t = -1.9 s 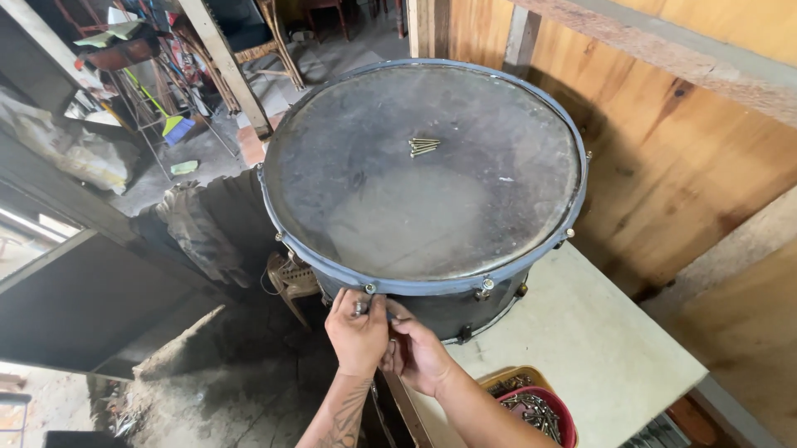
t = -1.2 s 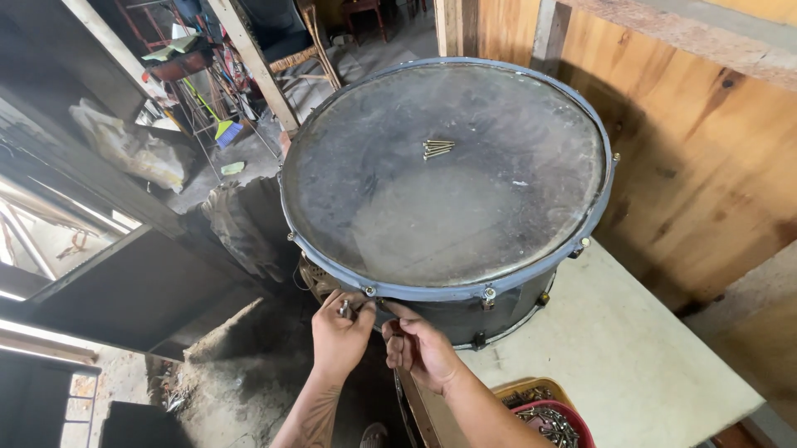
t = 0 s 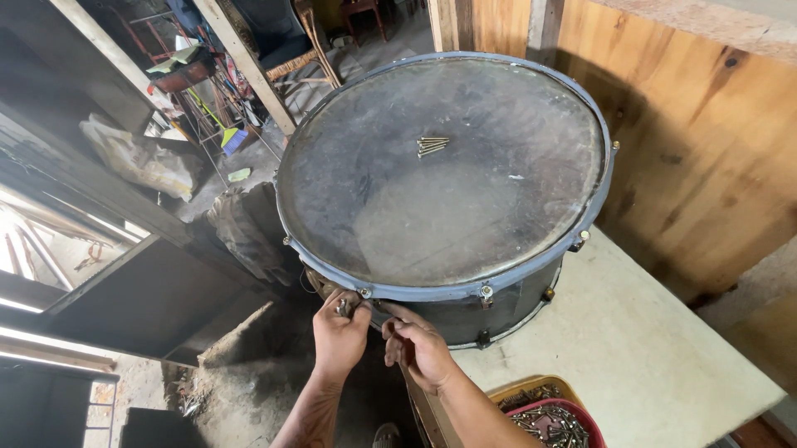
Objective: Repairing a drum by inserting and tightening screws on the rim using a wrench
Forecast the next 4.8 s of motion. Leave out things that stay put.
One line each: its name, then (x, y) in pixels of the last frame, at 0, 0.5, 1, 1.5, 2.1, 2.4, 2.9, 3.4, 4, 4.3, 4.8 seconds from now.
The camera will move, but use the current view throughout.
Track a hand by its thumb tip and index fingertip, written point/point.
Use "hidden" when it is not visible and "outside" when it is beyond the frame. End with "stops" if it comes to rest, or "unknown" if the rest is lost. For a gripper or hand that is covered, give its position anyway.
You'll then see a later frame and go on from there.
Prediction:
large drum with blue rim: (442, 194) (442, 194) (442, 194) (442, 194) (442, 194) (436, 202) (447, 216) (481, 200) (492, 201) stops
small metal socket wrench: (344, 307) (349, 308) (358, 313) (353, 313) (309, 301) (280, 272) (300, 277) (316, 240) (352, 282) stops
left hand: (363, 304)/(356, 322) (373, 299)/(362, 319) (374, 300)/(372, 302) (372, 299)/(366, 304) (328, 287)/(335, 288) (286, 272)/(298, 260) (312, 271)/(325, 264) (323, 239)/(333, 242) (369, 276)/(365, 280) (371, 279)/(369, 277) (371, 279)/(362, 291)
right hand: (398, 326)/(380, 306) (395, 331)/(378, 302) (393, 328)/(380, 302) (391, 329)/(377, 302) (379, 305)/(364, 295) (382, 325)/(377, 305) (373, 353)/(373, 327) (379, 311)/(391, 285) (388, 318)/(380, 293) (388, 318)/(377, 294) (391, 318)/(386, 293)

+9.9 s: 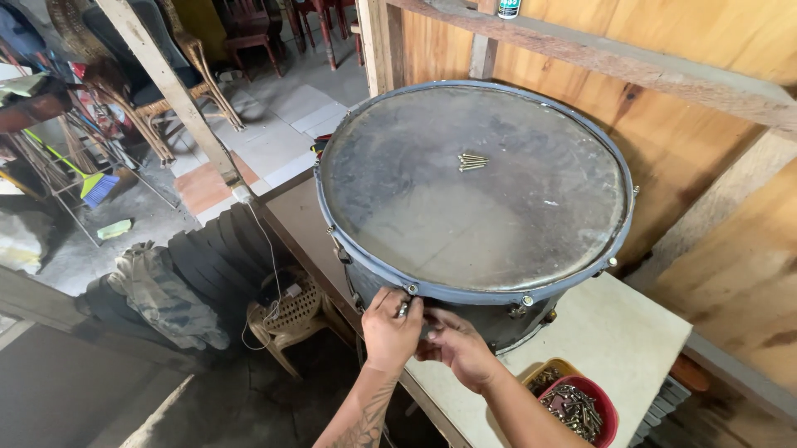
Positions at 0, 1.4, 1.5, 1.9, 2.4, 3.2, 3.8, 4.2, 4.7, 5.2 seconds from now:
large drum with blue rim: (473, 214) (473, 214) (473, 214) (473, 214) (473, 214) (439, 234) (437, 215) (465, 222) stops
small metal socket wrench: (403, 309) (406, 308) (407, 307) (408, 308) (319, 276) (346, 352) (400, 344) (403, 373) (418, 378) (408, 379)
left hand: (413, 298)/(410, 303) (412, 298)/(407, 313) (411, 298)/(406, 310) (413, 300)/(406, 304) (332, 275)/(330, 263) (364, 344)/(365, 349) (422, 338)/(412, 325) (420, 367)/(415, 350) (435, 376)/(431, 361) (424, 379)/(422, 363)
right hand: (429, 335)/(416, 314) (430, 334)/(421, 324) (432, 332)/(421, 321) (433, 327)/(433, 328) (448, 333)/(450, 314) (524, 355)/(552, 316) (560, 309)/(561, 276) (595, 404)/(589, 400) (575, 420)/(564, 414) (575, 425)/(569, 415)

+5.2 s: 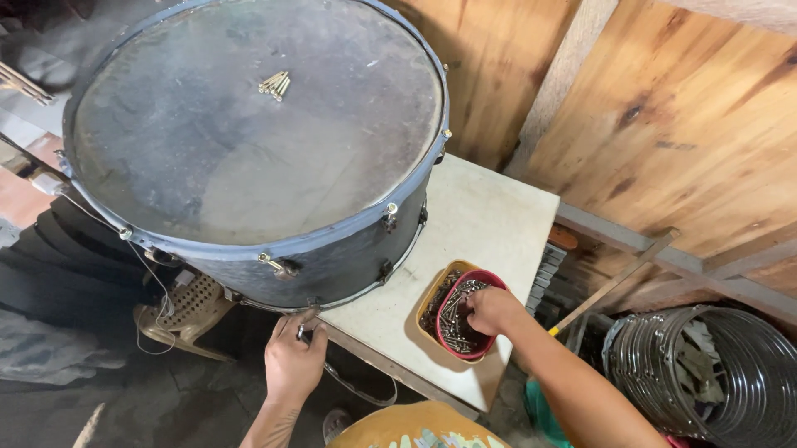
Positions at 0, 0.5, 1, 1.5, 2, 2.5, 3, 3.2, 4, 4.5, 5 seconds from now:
large drum with blue rim: (257, 147) (257, 147) (257, 147) (257, 147) (274, 152) (305, 147) stops
small metal socket wrench: (303, 332) (298, 336) (268, 325) (262, 298) (269, 302) (269, 281) (263, 276) (255, 278) (203, 294) (205, 287) (201, 285)
small metal screw: hidden hidden hidden (419, 291) (347, 291) (321, 295) (323, 299) (320, 300) (312, 303) (289, 312) (291, 312)
left hand: (319, 327)/(315, 312) (316, 330)/(310, 316) (283, 307)/(278, 296) (280, 284)/(272, 279) (266, 317)/(268, 298) (261, 297)/(264, 300) (236, 296)/(247, 289) (224, 298)/(239, 291) (226, 280)/(229, 281) (217, 277)/(227, 278) (217, 276)/(225, 273)
right hand: (473, 316)/(469, 308) (461, 315)/(470, 317) (454, 322)/(467, 325) (409, 301)/(408, 295) (341, 296)/(341, 287) (308, 303)/(306, 273) (309, 297)/(305, 271) (305, 297)/(303, 267) (305, 303)/(303, 270) (290, 319)/(298, 271) (285, 317)/(300, 271)

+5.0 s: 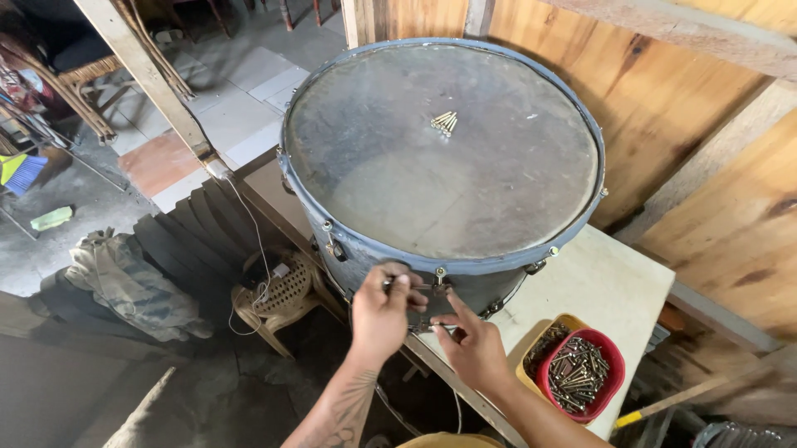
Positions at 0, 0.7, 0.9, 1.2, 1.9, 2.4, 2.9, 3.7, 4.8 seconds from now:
small metal socket wrench: (389, 284) (431, 293) (439, 293) (438, 291) (435, 291) (420, 297) (422, 293) (427, 294) (434, 295)
small metal screw: (440, 326) (451, 288) hidden hidden hidden hidden hidden hidden hidden
left hand: (405, 279)/(409, 277) (457, 281)/(438, 282) (452, 280)/(442, 291) (451, 281)/(438, 285) (447, 284)/(435, 289) (447, 288)/(441, 292) (447, 289)/(441, 295) (445, 289)/(439, 293) (449, 281)/(442, 292)
right hand: (435, 330)/(452, 290) (455, 293)/(453, 294) (452, 291)/(471, 309) (449, 290)/(450, 295) (448, 286)/(464, 304) (452, 289)/(466, 305) (449, 286)/(463, 301) (448, 286)/(459, 296) (461, 297)/(470, 305)

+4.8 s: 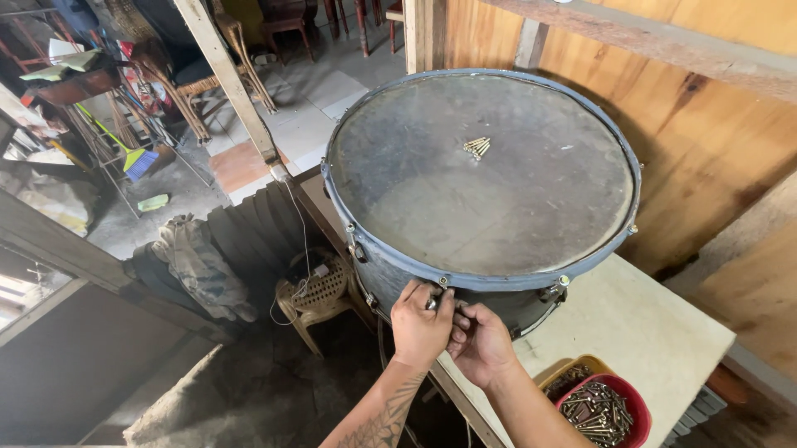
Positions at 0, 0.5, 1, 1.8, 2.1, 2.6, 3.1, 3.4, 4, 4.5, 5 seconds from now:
small metal socket wrench: (432, 301) (429, 302) (435, 301) (441, 303) (432, 302) (434, 301) (440, 301) (438, 302) (439, 301) (410, 311) (348, 266)
left hand: (448, 291)/(440, 300) (460, 295)/(435, 294) (444, 295)/(438, 303) (446, 293)/(438, 303) (449, 293)/(437, 297) (450, 291)/(438, 298) (445, 292)/(440, 302) (446, 291)/(441, 303) (448, 293)/(442, 300) (423, 303)/(421, 298) (360, 268)/(362, 268)
right hand: (462, 310)/(470, 318) (466, 309)/(470, 323) (470, 310)/(458, 305) (471, 306)/(456, 306) (486, 260)/(465, 304) (479, 262)/(470, 302) (478, 263)/(481, 308) (478, 263)/(482, 310) (476, 267)/(469, 307) (482, 264)/(455, 301) (501, 319)/(518, 306)

